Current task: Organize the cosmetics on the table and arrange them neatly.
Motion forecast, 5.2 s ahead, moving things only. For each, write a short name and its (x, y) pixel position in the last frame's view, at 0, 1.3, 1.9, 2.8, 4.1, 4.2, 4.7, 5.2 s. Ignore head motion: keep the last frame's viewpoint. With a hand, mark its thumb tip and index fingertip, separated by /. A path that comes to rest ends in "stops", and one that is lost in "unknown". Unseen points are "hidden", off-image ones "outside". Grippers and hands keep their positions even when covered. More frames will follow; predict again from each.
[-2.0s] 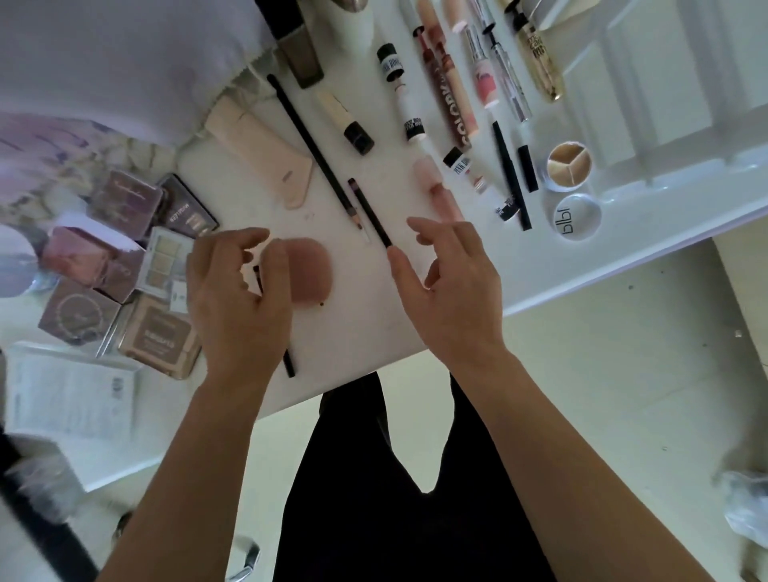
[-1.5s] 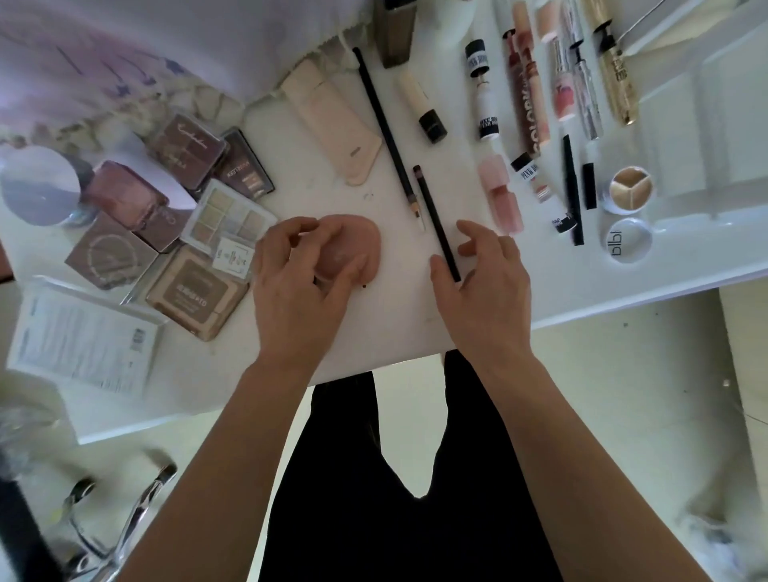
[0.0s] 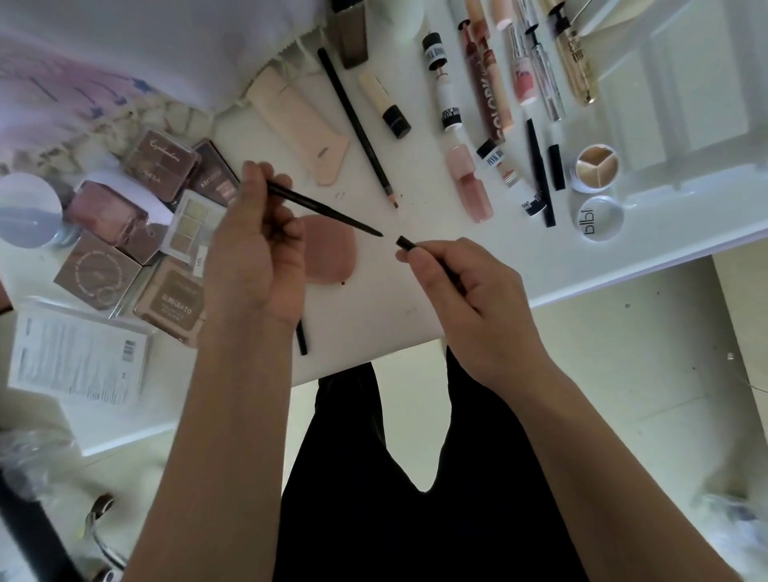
slim black eyeliner pen: (322, 209) (458, 198) (437, 213) stops
black eyeliner cap: (422, 256) (497, 220) (469, 207) hidden (499, 212) stops
long black makeup pencil: (358, 127) (358, 127) (358, 127) (347, 196) hidden hidden (461, 166) (512, 129)
clear pencil cap: (395, 205) (395, 205) (395, 205) hidden outside outside (612, 186) hidden
left hand: (262, 171)/(277, 174) (451, 237)/(445, 253) (319, 239)/(315, 235) (305, 204)/(329, 247) unknown
right hand: (420, 256)/(401, 256) (495, 228)/(494, 199) (445, 213)/(452, 194) (426, 245)/(413, 254) unknown

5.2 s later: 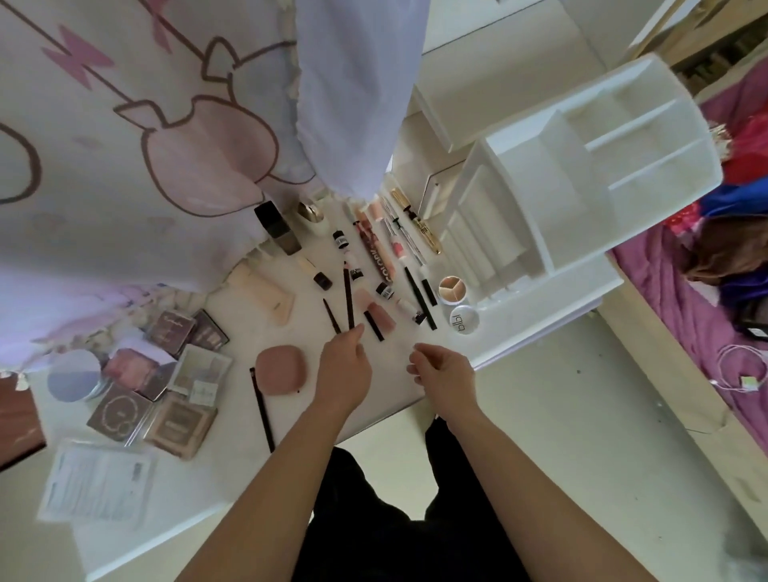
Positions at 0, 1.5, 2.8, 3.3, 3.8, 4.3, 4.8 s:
beige concealer tube with black cap: (314, 272) (314, 272) (231, 345) (194, 237) (67, 175) (63, 195) (77, 190)
left hand: (355, 345)/(359, 323) (308, 376)/(306, 370) (168, 312)/(194, 301) (10, 192)/(63, 203) unknown
right hand: (415, 355)/(413, 351) (370, 356)/(374, 343) (241, 327)/(230, 340) (170, 158)/(117, 125) outside unknown

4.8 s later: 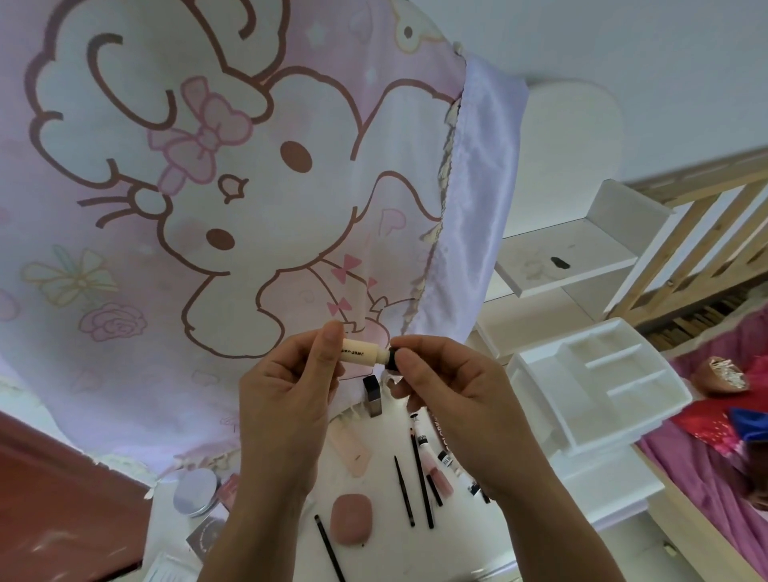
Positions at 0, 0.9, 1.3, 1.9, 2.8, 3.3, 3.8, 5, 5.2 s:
beige concealer tube with black cap: (371, 354) (382, 375) (397, 410) (393, 425) stops
peach cosmetic tube: (349, 448) (349, 448) (349, 448) (349, 448) (349, 448) (349, 430) stops
pink cushion compact: (350, 518) (350, 518) (350, 518) (350, 518) (350, 518) (350, 518) (341, 509) (299, 450) (306, 447)
left hand: (332, 331)/(350, 332) (346, 382)/(358, 376) (385, 437)/(382, 432) (398, 447)/(386, 440) (356, 492)/(349, 486) (318, 515)/(321, 503) (287, 550)/(285, 525) (285, 472)/(293, 442) (307, 464)/(295, 435)
right hand: (404, 356)/(390, 346) (416, 370)/(424, 339) (506, 388)/(519, 360) (440, 509)/(437, 461) (421, 498)/(422, 465) (359, 472)/(355, 448) (361, 495)/(356, 479) (326, 460)/(326, 428) (330, 465)/(332, 434)

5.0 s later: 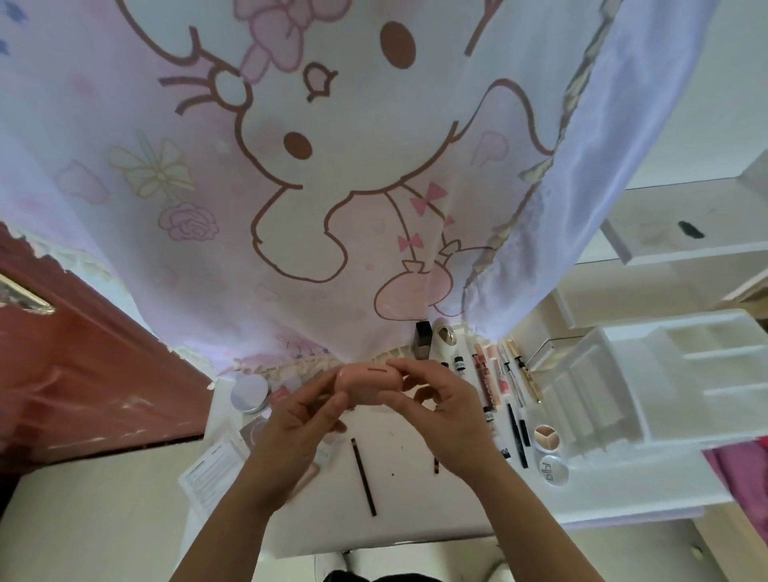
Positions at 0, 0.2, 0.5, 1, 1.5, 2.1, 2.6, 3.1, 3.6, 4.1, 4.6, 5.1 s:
pink cushion compact: (368, 383) (379, 383) (378, 392) (378, 386) (390, 401) (406, 414) (400, 404) (403, 413) (420, 432) (423, 414) (426, 389) (428, 389)
left hand: (344, 396)/(353, 369) (372, 396)/(356, 362) (371, 405)/(359, 369) (373, 402)/(361, 359) (379, 411)/(376, 374) (377, 417)/(389, 393) (380, 422)/(373, 396) (375, 410)/(369, 399) (393, 417)/(389, 411) (417, 392)/(413, 385) (421, 371)/(417, 364) (420, 381)/(419, 365)
right hand: (385, 394)/(388, 363) (389, 400)/(396, 370) (391, 403)/(386, 380) (393, 399)/(377, 363) (411, 378)/(391, 366) (439, 362)/(425, 377) (446, 366)/(430, 391) (447, 408)/(439, 392) (449, 442)/(447, 437) (431, 446)/(427, 450) (434, 422)/(445, 418) (435, 427)/(447, 415)

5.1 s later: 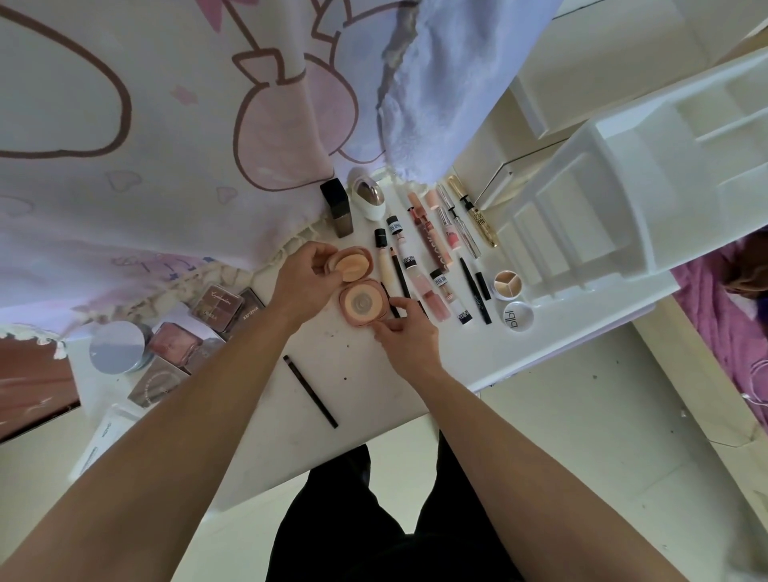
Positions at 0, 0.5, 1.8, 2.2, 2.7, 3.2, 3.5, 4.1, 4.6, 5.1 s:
round loose powder jar: (121, 349) (121, 349) (121, 349) (121, 349) (121, 359) (64, 404) (23, 414) (63, 403) (15, 407) outside
round silver powder jar lid: (116, 347) (116, 347) (116, 347) (116, 347) (117, 355) (64, 397) (32, 403) (73, 397) (29, 400) (12, 419)
left hand: (344, 274)/(337, 253) (321, 292)/(311, 254) (219, 429)/(198, 401) (171, 452)/(99, 430) (168, 442)/(122, 422) (95, 446)/(37, 385) (56, 447)/outside (88, 454)/(44, 364) outside/(56, 364) outside/(74, 369)
right hand: (376, 323)/(388, 303) (387, 327)/(394, 308) (256, 389)/(256, 359) (205, 398)/(190, 363) (123, 381)/(125, 356) (40, 433)/(95, 373) (3, 426)/(55, 389) (24, 408)/(83, 399) outside/(69, 358) outside/(6, 363)

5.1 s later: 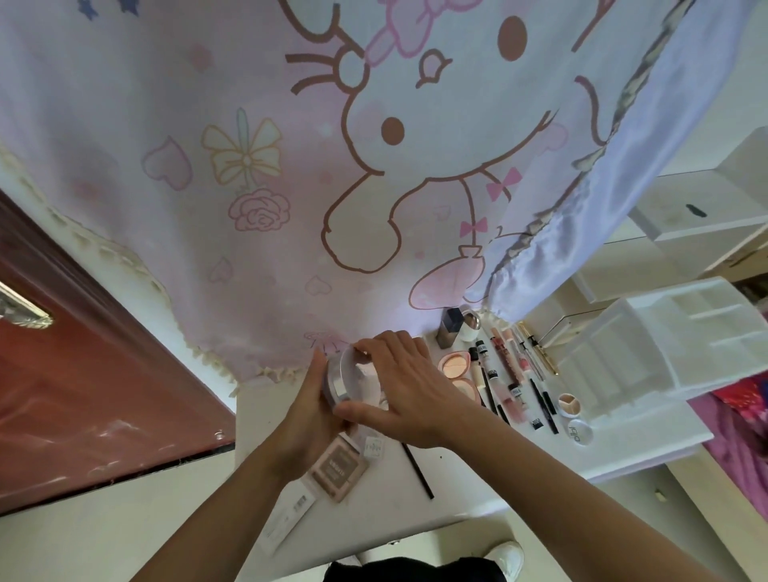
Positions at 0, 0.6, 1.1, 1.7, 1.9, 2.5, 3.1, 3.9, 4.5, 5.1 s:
round loose powder jar: (341, 382) (372, 390) (373, 398) (387, 389) (401, 387) (474, 381) (480, 394) (458, 434) (459, 439) (463, 428)
round silver powder jar lid: (353, 379) (385, 387) (387, 396) (402, 387) (416, 386) (489, 375) (568, 379) (516, 445) (492, 440) (494, 427)
left hand: (325, 351)/(377, 363) (361, 356)/(398, 369) (363, 360)/(396, 366) (381, 355)/(409, 364) (393, 351)/(416, 354) (458, 348)/(492, 357) (480, 381)/(475, 382) (467, 459)/(440, 425) (461, 465)/(441, 431) (371, 468)/(369, 448)
right hand: (340, 401)/(356, 351) (369, 402)/(395, 356) (386, 419)/(390, 362) (387, 416)/(404, 348) (410, 417)/(411, 347) (485, 401)/(475, 347) (555, 407)/(562, 337) (504, 465)/(513, 412) (488, 464)/(486, 411) (415, 444)/(412, 409)

